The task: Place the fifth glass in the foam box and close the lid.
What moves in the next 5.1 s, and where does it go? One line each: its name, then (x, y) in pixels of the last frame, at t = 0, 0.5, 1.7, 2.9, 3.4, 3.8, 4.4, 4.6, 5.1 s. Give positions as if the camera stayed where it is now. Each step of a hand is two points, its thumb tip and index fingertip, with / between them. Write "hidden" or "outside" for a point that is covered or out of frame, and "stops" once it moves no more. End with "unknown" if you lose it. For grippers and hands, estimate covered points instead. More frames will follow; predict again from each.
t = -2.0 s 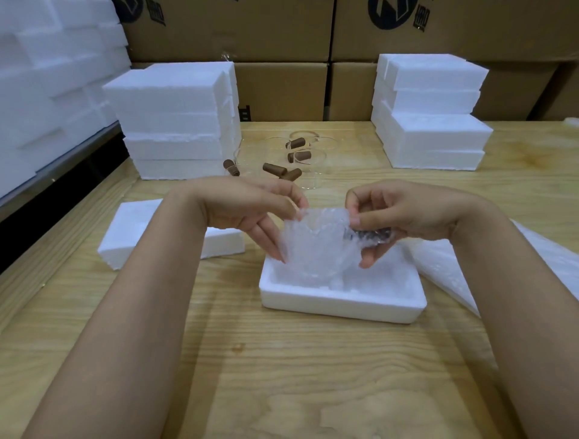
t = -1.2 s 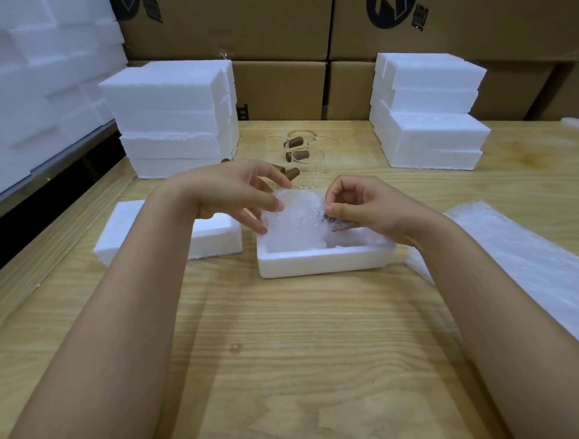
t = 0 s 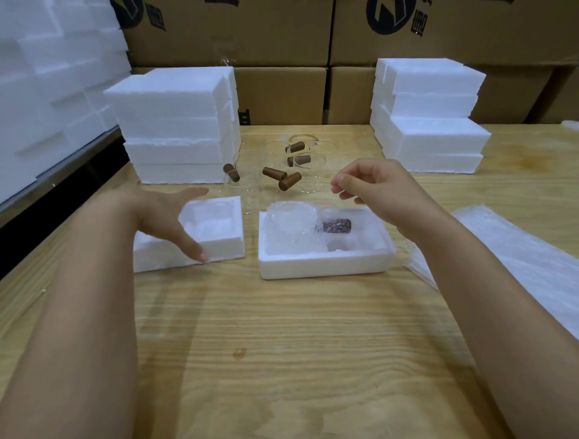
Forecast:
white foam box base: (326, 251) (326, 251) (326, 251) (326, 251) (326, 261) (325, 253) (324, 238) (318, 243) (180, 278)
white foam box lid: (188, 234) (197, 155) (340, 184) (329, 215) (329, 213) (328, 210) (327, 198) (320, 203) (178, 228)
left hand: (211, 264)/(206, 193) (236, 191)/(213, 105) (268, 180)/(275, 121) (272, 241)/(301, 190) (282, 290)/(271, 183) (276, 270)/(270, 180) (268, 248)/(271, 188) (262, 250)/(259, 175) (120, 224)/(134, 192)
right hand: (333, 176)/(331, 185) (329, 144)/(323, 147) (403, 189)/(403, 166) (383, 243)/(362, 194) (380, 260)/(387, 195) (368, 266)/(378, 198) (377, 236)/(378, 179) (371, 245)/(373, 181) (223, 283)/(232, 207)

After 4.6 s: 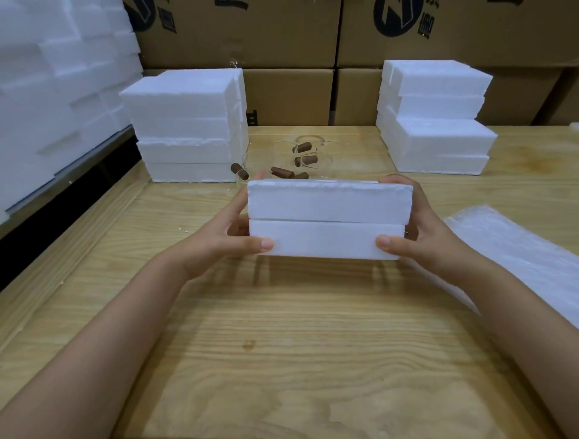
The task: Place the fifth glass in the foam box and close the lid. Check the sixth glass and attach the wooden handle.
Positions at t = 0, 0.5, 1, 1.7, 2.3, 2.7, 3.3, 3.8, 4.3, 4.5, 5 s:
white foam box base: (326, 239) (193, 271) (157, 219) (175, 197) stops
white foam box lid: (328, 201) (192, 224) (152, 181) (172, 164) stops
clear glass cup with wooden handle: (246, 178) (246, 178) (246, 178) (251, 185) (256, 191) (312, 202) (318, 200) (317, 204) (321, 214) stops
left hand: (272, 246)/(269, 174) (137, 220)/(149, 189) (98, 175)/(94, 179) (105, 158)/(93, 160) (266, 220)/(244, 167) (342, 213)/(301, 179) (334, 223)/(315, 180) (338, 227)/(312, 185) (333, 227)/(324, 182) (323, 227)/(322, 188) (331, 227)/(324, 183)
right hand: (378, 242)/(380, 180) (233, 278)/(242, 204) (193, 217)/(207, 159) (212, 182)/(236, 152) (250, 197)/(257, 196) (343, 173)/(339, 162) (365, 176)/(366, 196) (353, 182)/(356, 201) (323, 183)/(344, 205) (299, 202)/(330, 203) (326, 182)/(338, 212)

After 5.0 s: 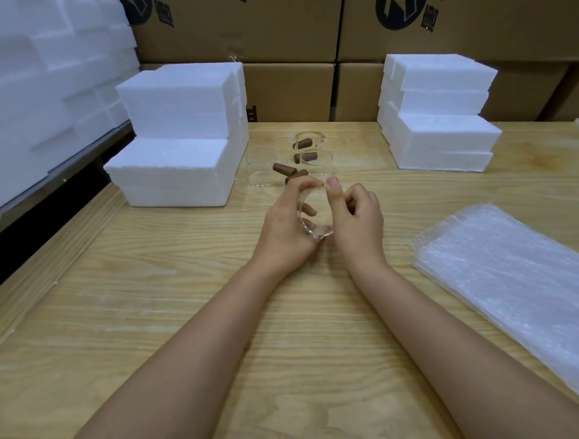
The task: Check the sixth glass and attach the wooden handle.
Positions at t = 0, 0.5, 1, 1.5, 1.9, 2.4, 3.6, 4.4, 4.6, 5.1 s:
clear glass cup with wooden handle: (318, 211) (305, 202) (312, 203) (319, 210) (302, 199) (302, 195) (316, 202) (312, 200) (300, 194) (302, 196)
left hand: (331, 226)/(324, 180) (328, 218)/(304, 178) (318, 224)/(311, 178) (330, 225)/(323, 179) (330, 224)/(304, 179) (330, 221)/(301, 177) (329, 218)/(313, 174) (321, 215)/(308, 175) (321, 215)/(298, 172) (320, 214)/(300, 172)
right hand: (326, 180)/(338, 210) (316, 216)/(318, 198) (293, 228)/(326, 204) (335, 179)/(339, 211) (330, 195)/(323, 195) (332, 187)/(334, 185) (336, 172)/(331, 197) (287, 218)/(322, 190) (295, 216)/(312, 187) (305, 213)/(317, 187)

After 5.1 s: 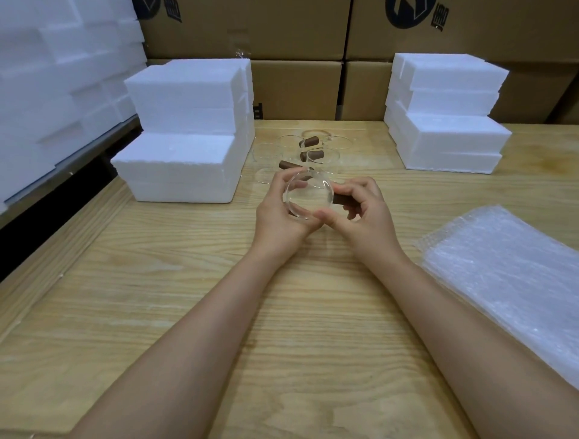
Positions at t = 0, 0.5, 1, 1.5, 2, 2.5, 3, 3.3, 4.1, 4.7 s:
clear glass cup with wooden handle: (308, 195) (314, 197) (319, 199) (308, 195) (311, 196) (319, 197) (304, 193) (309, 195) (312, 190) (314, 178)
left hand: (327, 212)/(307, 170) (330, 212)/(311, 174) (329, 218)/(320, 178) (329, 207)/(307, 170) (326, 210)/(307, 173) (329, 213)/(317, 175) (331, 211)/(304, 166) (336, 213)/(306, 166) (302, 184)/(314, 187) (292, 174)/(311, 174)
right hand: (311, 211)/(324, 185) (292, 214)/(327, 194) (331, 174)/(340, 199) (302, 191)/(323, 190) (309, 188)/(325, 194) (320, 180)/(336, 196) (297, 204)/(322, 183) (348, 173)/(346, 180) (343, 172)/(367, 169) (330, 181)/(326, 188)

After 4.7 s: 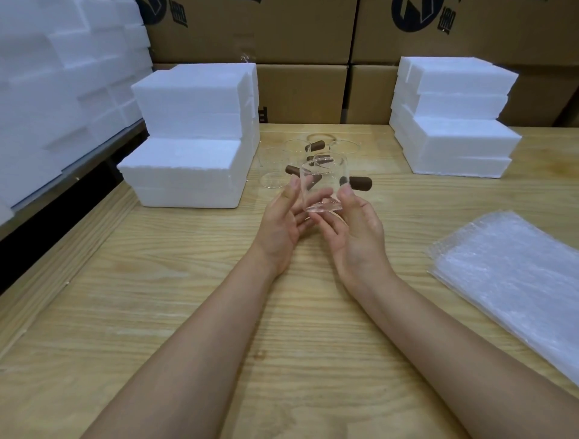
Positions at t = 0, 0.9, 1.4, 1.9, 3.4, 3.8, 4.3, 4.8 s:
clear glass cup with wooden handle: (323, 184) (333, 184) (331, 186) (332, 186) (335, 189) (331, 187) (335, 182) (330, 187)
left hand: (301, 180)/(320, 179) (323, 190)/(315, 171) (324, 196)/(318, 170) (329, 198)/(315, 165) (346, 208)/(292, 150) (338, 208)/(312, 162) (327, 199)/(298, 166) (337, 204)/(310, 175)
right hand: (340, 187)/(335, 194) (335, 188)/(351, 184) (353, 184)/(333, 185) (332, 188)/(357, 185) (347, 186)/(332, 184) (332, 186)/(342, 178) (339, 184)/(334, 176) (338, 185)/(334, 185)

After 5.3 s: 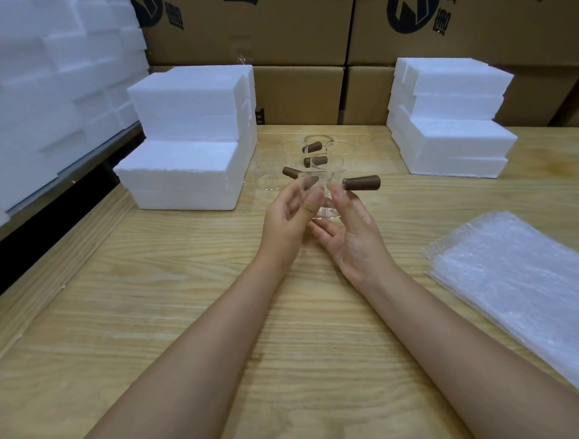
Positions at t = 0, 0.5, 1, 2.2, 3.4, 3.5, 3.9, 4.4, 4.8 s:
clear glass cup with wooden handle: (322, 193) (309, 193) (330, 209) (312, 216) (328, 210) (328, 210) (322, 207) (321, 202) (326, 208)
left hand: (321, 195)/(311, 180) (303, 184)/(311, 189) (330, 209)/(331, 189) (299, 190)/(331, 196) (338, 231)/(323, 180) (337, 237)/(326, 182) (330, 229)/(319, 175) (325, 202)/(318, 175) (332, 216)/(315, 176)
right hand: (331, 189)/(320, 185) (347, 178)/(361, 179) (378, 181)/(373, 215) (322, 199)/(329, 191) (386, 189)/(360, 201) (383, 193)/(357, 206) (369, 177)/(361, 199) (361, 181)/(361, 192) (362, 189)/(359, 196)

